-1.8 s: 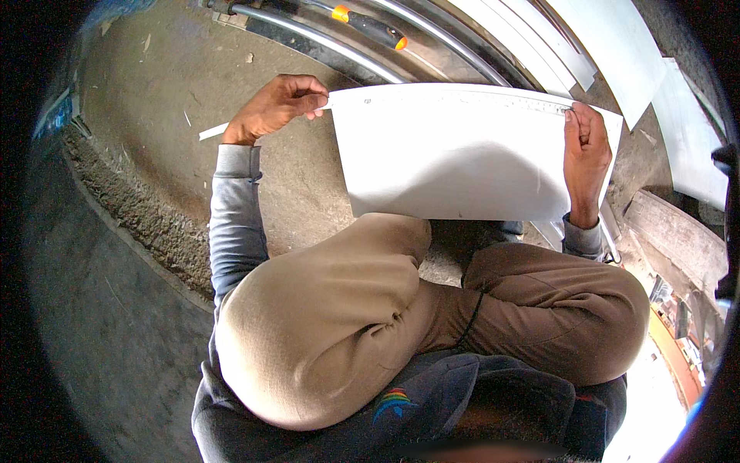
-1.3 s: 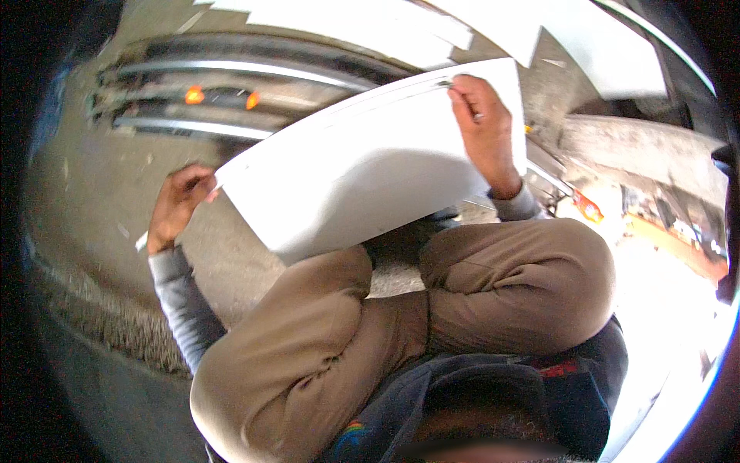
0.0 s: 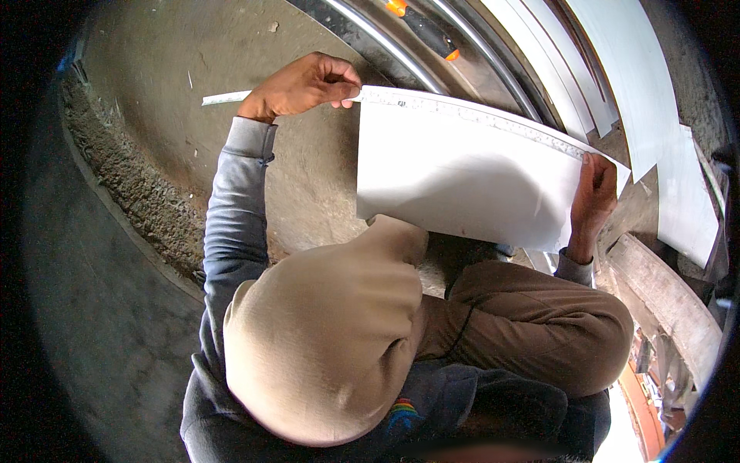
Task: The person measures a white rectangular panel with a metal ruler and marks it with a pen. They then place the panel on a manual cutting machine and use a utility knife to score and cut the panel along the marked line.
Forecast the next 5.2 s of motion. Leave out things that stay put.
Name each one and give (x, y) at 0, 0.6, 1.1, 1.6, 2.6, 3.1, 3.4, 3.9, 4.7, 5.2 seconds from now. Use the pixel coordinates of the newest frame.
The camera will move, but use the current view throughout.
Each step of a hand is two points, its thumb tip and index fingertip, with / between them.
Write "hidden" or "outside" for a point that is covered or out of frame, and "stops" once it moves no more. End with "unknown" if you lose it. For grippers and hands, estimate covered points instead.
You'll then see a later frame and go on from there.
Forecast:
long metal ruler: (430, 106) (431, 106) (450, 109) (462, 113) (416, 107) (416, 104) (439, 109) (455, 103) (463, 103) (524, 66)
left hand: (358, 90)/(355, 96) (355, 94)/(354, 98) (330, 96)/(330, 100) (331, 93)/(329, 93) (364, 94)/(360, 103) (365, 92)/(361, 100) (341, 101)/(337, 103) (337, 93)/(336, 96) (341, 89)/(335, 95) (337, 37)/(342, 35)
right hand: (588, 157)/(590, 158) (588, 158)/(589, 160) (577, 166)/(581, 162) (573, 166)/(582, 166) (594, 170)/(595, 171) (596, 167)/(596, 170) (584, 167)/(587, 172) (585, 164)/(589, 166) (588, 159)/(592, 162) (644, 138)/(642, 141)

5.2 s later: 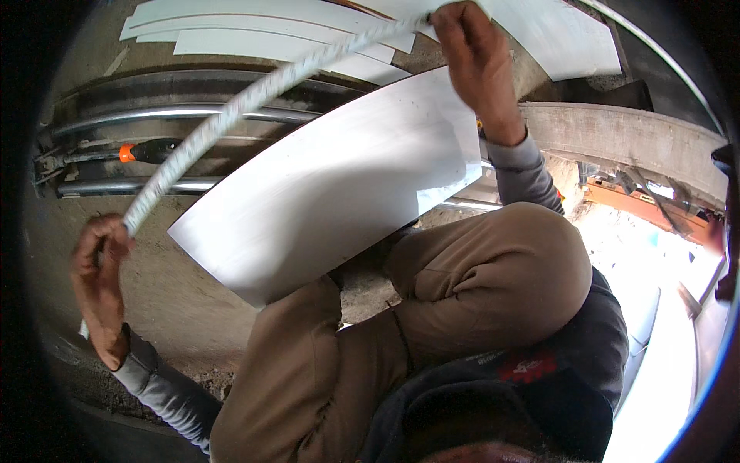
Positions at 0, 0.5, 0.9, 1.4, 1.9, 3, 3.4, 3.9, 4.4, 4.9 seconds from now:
white rectangular panel: (330, 189) (330, 189) (338, 175) (313, 167) (183, 247) (169, 192) (165, 160) (158, 157) (166, 148) (153, 151)
long metal ruler: (214, 127) (222, 49) outside outside stops
cutter slider with black and orange handle: (148, 150) (148, 150) (148, 150) (148, 150) (148, 150) (148, 150) (148, 150) (148, 150) (151, 144) (47, 197)
right hand: (440, 24)/(442, 27) (484, 1)/(482, 5) (478, 116)/(472, 117) (475, 137)/(457, 118) (193, 202)/(190, 177) (147, 38)/(170, 34) (184, 18)/(177, 17) (184, 21)/(175, 14) (186, 131)/(147, 103) (69, 157)/(61, 136)

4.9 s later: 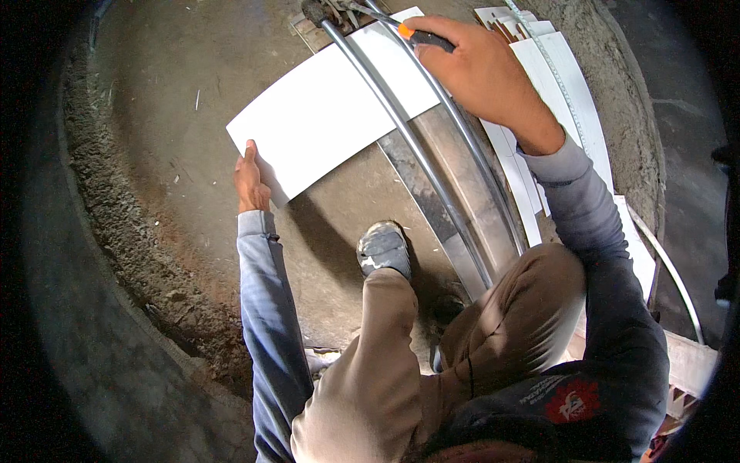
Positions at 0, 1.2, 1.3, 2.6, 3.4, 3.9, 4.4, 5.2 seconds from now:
white rectangular panel: (341, 106) (343, 111) (343, 110) (345, 100) (372, 99) (372, 99) (350, 105) (355, 104)
cutter slider with black and orange handle: (425, 38) (434, 48) (434, 48) (451, 77) (478, 131) (448, 99) (431, 70) (432, 97)
left hand: (250, 141)/(254, 147) (245, 144)/(248, 150) (245, 144)/(248, 150) (249, 131)/(240, 141) outside (264, 145)/(240, 160) (266, 154)/(255, 163) (265, 154)/(255, 164)
right hand: (427, 49)/(417, 26) (427, 51)/(416, 35) (427, 52)/(416, 35) (455, 92)/(434, 65) (471, 150)/(465, 107) (445, 111)/(445, 96) (427, 81)/(431, 75) (431, 110)/(434, 95)

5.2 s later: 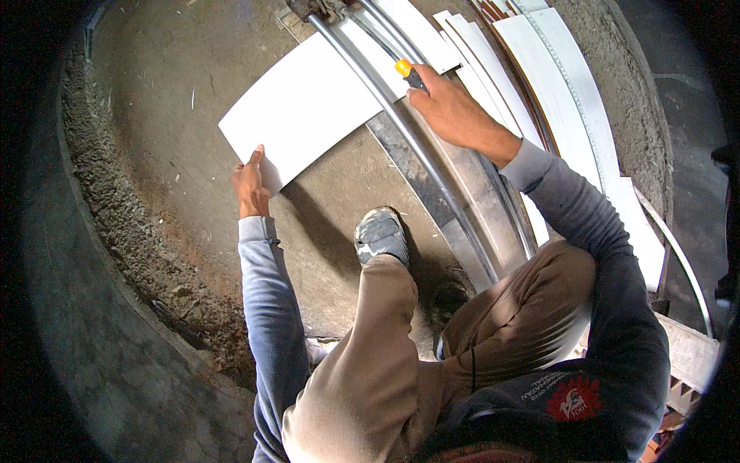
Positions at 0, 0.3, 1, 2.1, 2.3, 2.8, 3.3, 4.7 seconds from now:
white rectangular panel: (333, 90) (334, 91) (333, 98) (345, 98) (344, 101) (342, 94) (334, 85) (317, 93)
cutter slider with black and orange handle: (413, 78) (415, 78) (449, 122) (483, 188) (486, 194) (487, 197) (485, 191) (419, 60)
right hand: (414, 91)/(418, 76) (414, 90)/(419, 71) (450, 141)/(452, 110) (482, 206)/(484, 172) (484, 209)/(484, 176) (485, 208)/(487, 176) (478, 201)/(480, 174) (414, 65)/(426, 69)

